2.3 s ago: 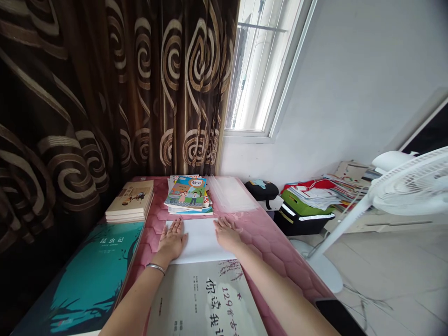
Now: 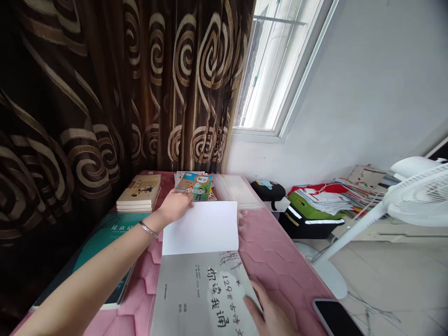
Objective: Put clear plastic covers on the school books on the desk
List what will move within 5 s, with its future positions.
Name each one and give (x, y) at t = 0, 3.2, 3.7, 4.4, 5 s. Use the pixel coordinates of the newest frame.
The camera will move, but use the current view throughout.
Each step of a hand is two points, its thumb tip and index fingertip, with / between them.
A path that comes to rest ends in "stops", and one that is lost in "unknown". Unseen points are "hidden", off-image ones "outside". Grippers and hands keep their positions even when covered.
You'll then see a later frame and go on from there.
green and cream illustrated school book: (202, 269) (222, 262) (220, 262) (205, 261) (204, 260)
clear plastic book cover: (202, 225) (222, 261) (220, 261) (205, 260) (204, 259)
left hand: (190, 204)/(190, 204) (237, 256)/(229, 236) (195, 243)/(196, 231) (212, 236)/(211, 224) (197, 236)/(194, 223)
right hand: (250, 295)/(245, 281) (235, 236)/(232, 232) (238, 240)/(234, 230) (224, 241)/(221, 231) (224, 240)/(222, 231)

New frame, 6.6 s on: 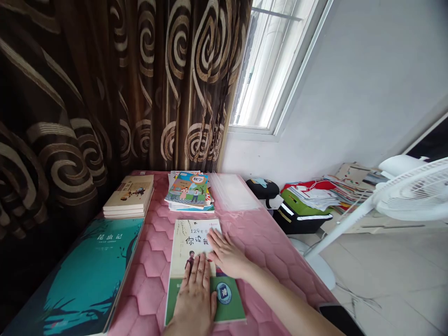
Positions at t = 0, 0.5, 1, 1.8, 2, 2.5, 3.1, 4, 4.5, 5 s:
left hand: (211, 290)/(209, 261) (207, 291)/(210, 267) (208, 290)/(214, 268) (207, 291)/(214, 265) (203, 284)/(206, 259) (200, 244)/(196, 228) (194, 241)/(190, 225) (191, 279)/(190, 255) stops
right hand: (208, 252)/(206, 235) (187, 249)/(185, 232) (169, 231)/(172, 218) (196, 235)/(198, 221) (204, 251)/(207, 234) (206, 258)/(209, 240) (207, 258)/(210, 240) (210, 280)/(213, 255) (216, 296)/(216, 267) (222, 258)/(223, 258)

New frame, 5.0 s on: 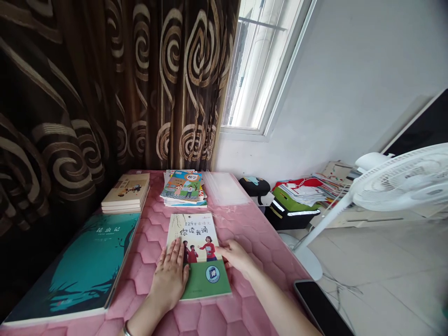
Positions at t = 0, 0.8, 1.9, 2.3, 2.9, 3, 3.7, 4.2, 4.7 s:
green and cream illustrated school book: (195, 255) (206, 206) (200, 259) (200, 257) (201, 255) (201, 255) (199, 258) (199, 256) (201, 255)
clear plastic book cover: (196, 254) (206, 226) (200, 258) (197, 235) (187, 207) (187, 207) (192, 213) (194, 214) (196, 212)
left hand: (185, 264)/(184, 244) (164, 252)/(166, 241) (172, 231)/(177, 230) (159, 225)/(162, 224) (167, 232)/(172, 228) (167, 233)/(172, 228) (169, 233)/(172, 230) (183, 259)/(186, 242) (186, 296)/(201, 266)
right hand: (213, 246)/(214, 247) (224, 213)/(219, 210) (226, 284)/(213, 280) (225, 221)/(221, 226) (205, 186)/(205, 187) (207, 185)/(204, 186) (204, 302)/(189, 263) (204, 298)/(189, 268) (214, 297)/(198, 270)

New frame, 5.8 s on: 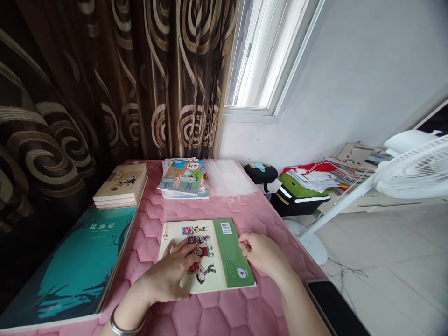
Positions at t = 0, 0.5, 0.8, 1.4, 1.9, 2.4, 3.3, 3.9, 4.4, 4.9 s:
left hand: (190, 299)/(205, 262) (186, 295)/(205, 262) (186, 296)/(204, 263) (190, 308)/(207, 261) (193, 274)/(206, 262) (177, 241)/(175, 246) (167, 225)/(169, 229) (166, 202)/(165, 200) (165, 224)/(162, 211) (168, 225)/(165, 211)
right hand: (244, 247)/(239, 249) (254, 273)/(250, 275) (259, 282)/(257, 287) (255, 269)/(259, 278) (255, 252)/(260, 259) (246, 232)/(249, 238) (172, 250)/(164, 235) (175, 242)/(171, 227) (174, 248)/(168, 233) (173, 249)/(167, 233)

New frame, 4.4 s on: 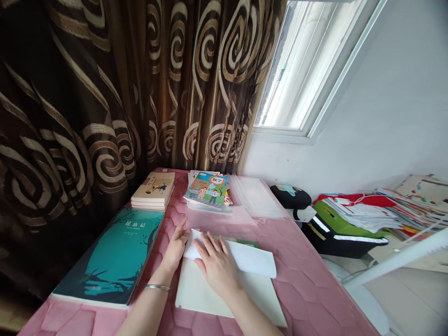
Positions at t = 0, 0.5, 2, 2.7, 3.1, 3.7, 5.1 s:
right hand: (198, 257)/(193, 241) (197, 257)/(193, 240) (254, 236)/(261, 227) (261, 235)/(261, 228) unknown

